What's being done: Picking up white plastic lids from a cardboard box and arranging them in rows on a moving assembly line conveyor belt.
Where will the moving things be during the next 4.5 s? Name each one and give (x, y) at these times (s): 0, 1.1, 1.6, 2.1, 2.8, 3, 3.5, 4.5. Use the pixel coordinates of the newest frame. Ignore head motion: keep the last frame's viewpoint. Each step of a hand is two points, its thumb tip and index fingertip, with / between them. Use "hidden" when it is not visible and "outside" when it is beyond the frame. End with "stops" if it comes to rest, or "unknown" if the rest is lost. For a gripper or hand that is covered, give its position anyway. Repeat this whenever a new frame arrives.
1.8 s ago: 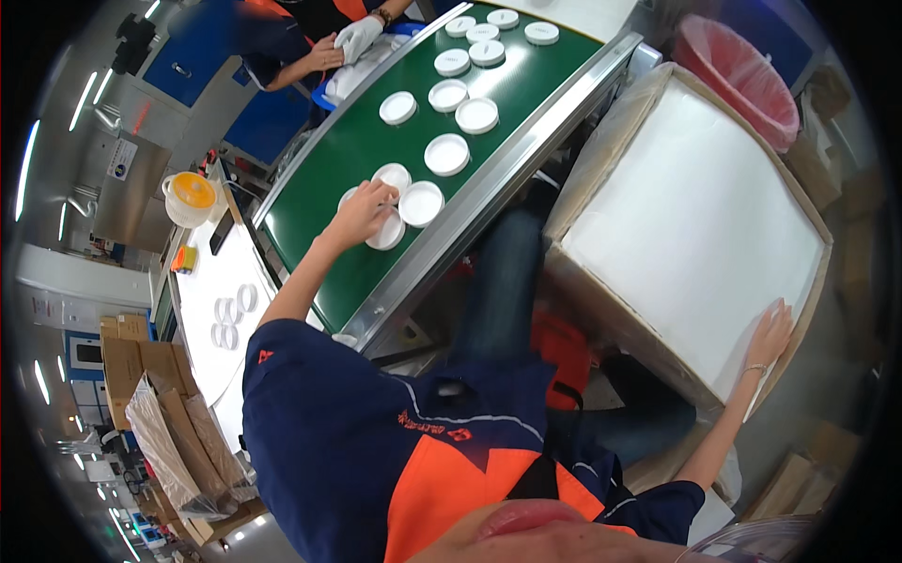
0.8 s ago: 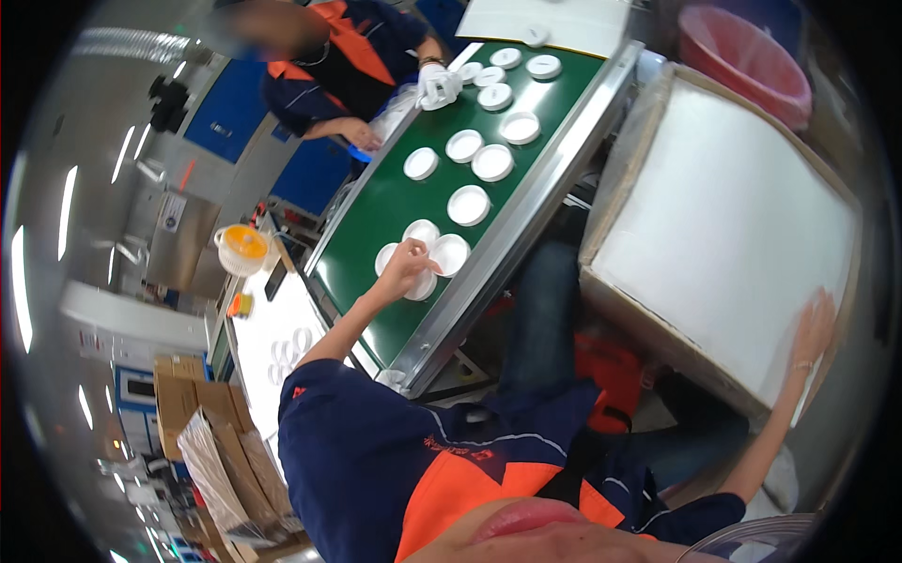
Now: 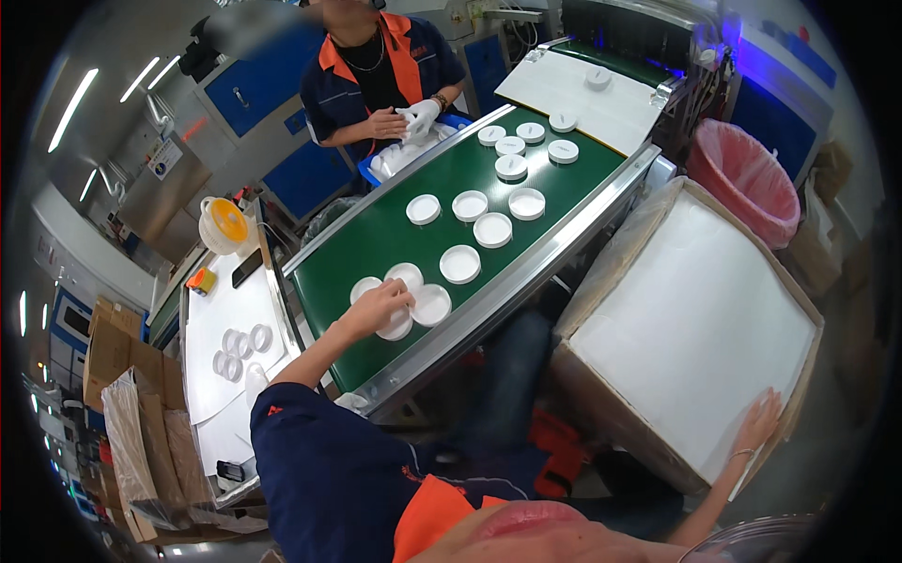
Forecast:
bunch of four white plastic lids: (400, 300) (551, 332) (592, 335) (652, 354) (643, 356) (634, 356) (640, 353) (621, 351)
left hand: (394, 310)/(408, 306) (561, 348)/(555, 324) (560, 330)/(587, 325) (627, 335)/(656, 332) (614, 341)/(644, 339) (603, 339)/(639, 332) (613, 344)/(637, 334) (607, 359)/(616, 356)
right hand: (759, 402)/(772, 389) (759, 399)/(772, 385) (759, 402)/(773, 389) (756, 399)/(769, 386) (761, 393)/(782, 373) (720, 382)/(773, 334) (702, 413)/(735, 377) (680, 358)/(680, 356)

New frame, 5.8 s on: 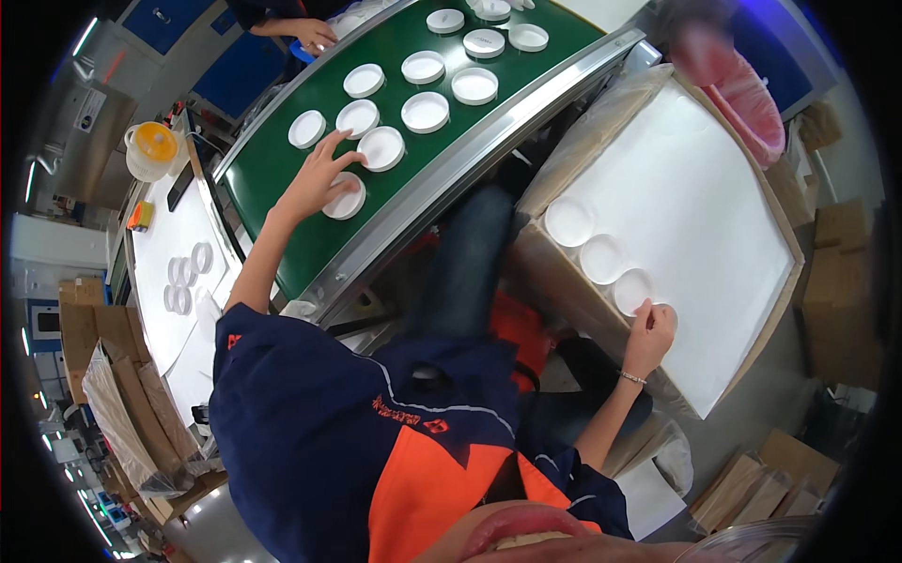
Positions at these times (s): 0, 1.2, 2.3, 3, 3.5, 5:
bunch of four white plastic lids: (348, 148) (331, 150) (710, 317) (704, 316) (660, 237) (647, 262)
bunch of four white plastic lids: (421, 86) (421, 86) (421, 86) (421, 86) (421, 86) (368, 127)
left hand: (354, 185)/(365, 159) (324, 157)/(332, 139) (625, 262)/(671, 282) (640, 257)/(674, 269) (656, 216)/(680, 212) (373, 141)/(378, 112)
right hand: (649, 302)/(644, 315) (646, 303)/(643, 315) (627, 309)/(638, 312) (624, 307)/(638, 313) (647, 301)/(641, 306) (676, 373)/(679, 373)

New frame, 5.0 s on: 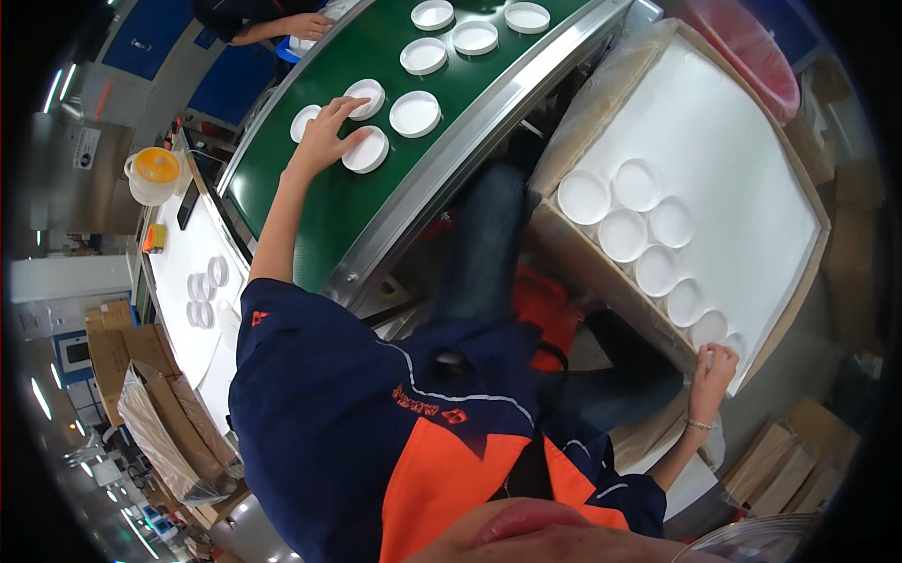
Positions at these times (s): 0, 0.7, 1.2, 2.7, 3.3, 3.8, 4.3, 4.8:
bunch of four white plastic lids: (362, 121) (369, 128) (363, 130) (732, 267) (714, 273) (708, 269) stops
bunch of four white plastic lids: (465, 32) (465, 32) (465, 32) (465, 32) (465, 32) (465, 32) (465, 32) (414, 78)
left hand: (369, 134)/(370, 104) (361, 140)/(388, 112) (355, 136)/(370, 132) (731, 218)/(744, 212) (708, 274)/(732, 272) (598, 206)/(612, 175) (417, 99)/(409, 70) (401, 100)/(415, 70)
right hand: (705, 348)/(708, 348) (698, 346)/(706, 328) (696, 352)/(701, 345) (708, 353)/(719, 336) (723, 334)/(736, 322) (757, 329)/(764, 316) (728, 337)/(737, 330) (734, 324)/(744, 315)

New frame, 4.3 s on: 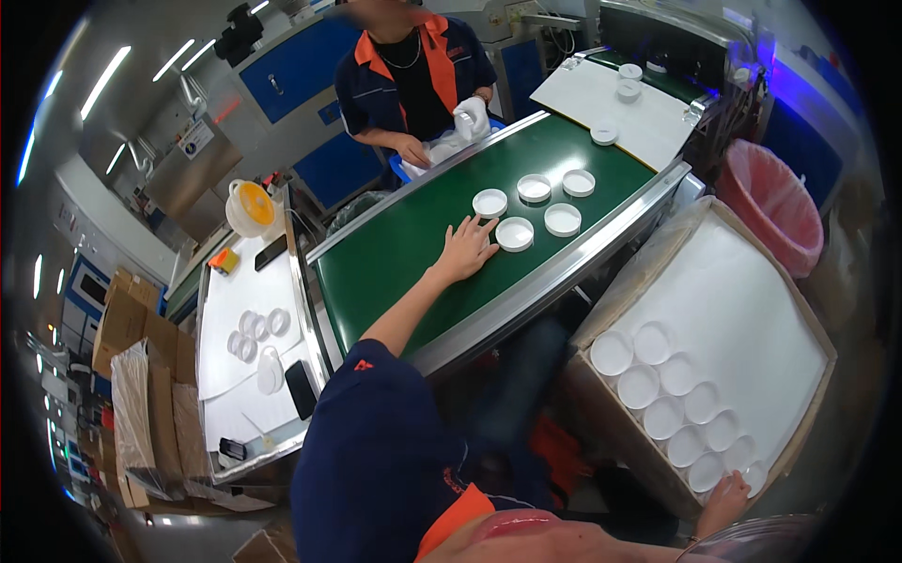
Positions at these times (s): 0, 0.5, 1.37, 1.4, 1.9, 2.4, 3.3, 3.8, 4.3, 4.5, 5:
bunch of four white plastic lids: (524, 213) (500, 232) (498, 253) (496, 252) (495, 261) (498, 244) (498, 254) (492, 238) (663, 347) (672, 356) (682, 352)
left hand: (497, 249)/(495, 222) (484, 246)/(501, 224) (500, 262)/(502, 249) (500, 262)/(505, 246) (496, 275)/(511, 265) (492, 247)/(515, 228) (501, 257)/(515, 239) (494, 241)/(501, 233) (626, 330)/(649, 323) (647, 342)/(667, 329) (685, 348)/(699, 324)
right hand: (727, 480)/(737, 473) (734, 468)/(745, 459) stops

